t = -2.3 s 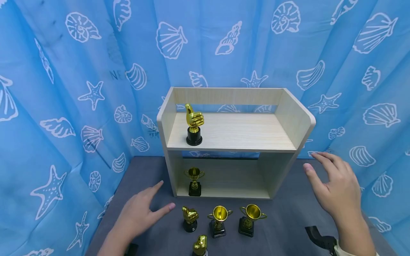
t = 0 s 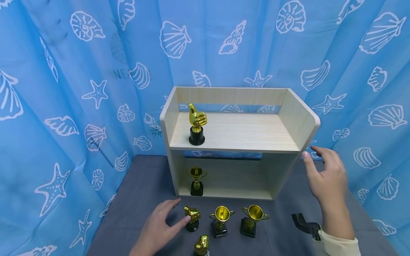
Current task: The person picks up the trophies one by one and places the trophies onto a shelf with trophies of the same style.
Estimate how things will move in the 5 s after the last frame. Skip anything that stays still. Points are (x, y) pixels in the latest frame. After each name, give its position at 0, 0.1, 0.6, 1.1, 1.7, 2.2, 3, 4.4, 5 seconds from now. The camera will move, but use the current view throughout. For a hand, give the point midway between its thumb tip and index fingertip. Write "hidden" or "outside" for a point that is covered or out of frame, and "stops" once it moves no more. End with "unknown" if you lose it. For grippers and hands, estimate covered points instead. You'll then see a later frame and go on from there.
left hand: (190, 207) (190, 207) (190, 207) (191, 211) (194, 211) (196, 209) (197, 210) stops
right hand: (314, 149) (313, 148) (310, 147) (307, 144) (303, 141) (301, 139) stops

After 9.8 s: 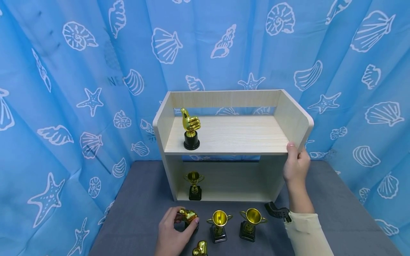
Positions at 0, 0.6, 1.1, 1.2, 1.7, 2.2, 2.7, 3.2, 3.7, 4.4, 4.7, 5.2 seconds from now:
gold thumbs-up trophy with black base: (189, 218) (189, 216) (188, 214) (188, 214) (189, 211) (190, 210) (190, 208) (191, 206) (191, 205) (191, 203) stops
left hand: (198, 213) (197, 212) (197, 209) (197, 209) (197, 207) (198, 206) (199, 206) (199, 204) (199, 202) (199, 200) stops

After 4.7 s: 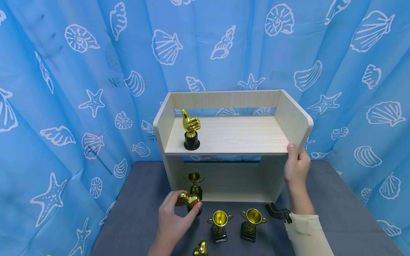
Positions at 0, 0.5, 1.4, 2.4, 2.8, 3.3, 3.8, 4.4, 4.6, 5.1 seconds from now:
gold thumbs-up trophy with black base: (192, 202) (192, 201) (192, 199) (193, 197) (193, 197) stops
left hand: (199, 198) (200, 198) (199, 196) (200, 194) (200, 193) (201, 192) stops

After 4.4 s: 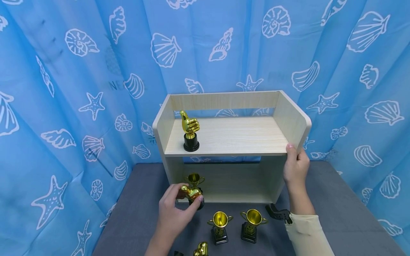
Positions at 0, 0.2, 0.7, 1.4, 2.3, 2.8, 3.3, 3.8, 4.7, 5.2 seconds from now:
gold thumbs-up trophy with black base: (194, 196) (194, 195) (195, 195) (197, 194) (198, 192) (197, 191) (198, 189) (197, 186) stops
left hand: (201, 192) (201, 192) (203, 192) (204, 191) (205, 189) (204, 188) (205, 186) (204, 184) (204, 181) (204, 180)

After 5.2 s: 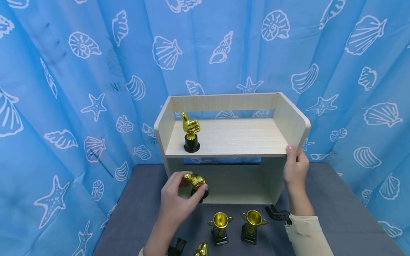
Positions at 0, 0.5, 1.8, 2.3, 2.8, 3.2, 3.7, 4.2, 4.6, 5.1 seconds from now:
gold thumbs-up trophy with black base: (198, 183) (198, 182) (201, 178) (204, 177) (205, 175) (205, 174) (206, 171) (208, 169) (209, 167) (212, 165)
left hand: (205, 181) (204, 179) (208, 175) (211, 174) (212, 172) (212, 172) (213, 169) (215, 166) (215, 164) (218, 163)

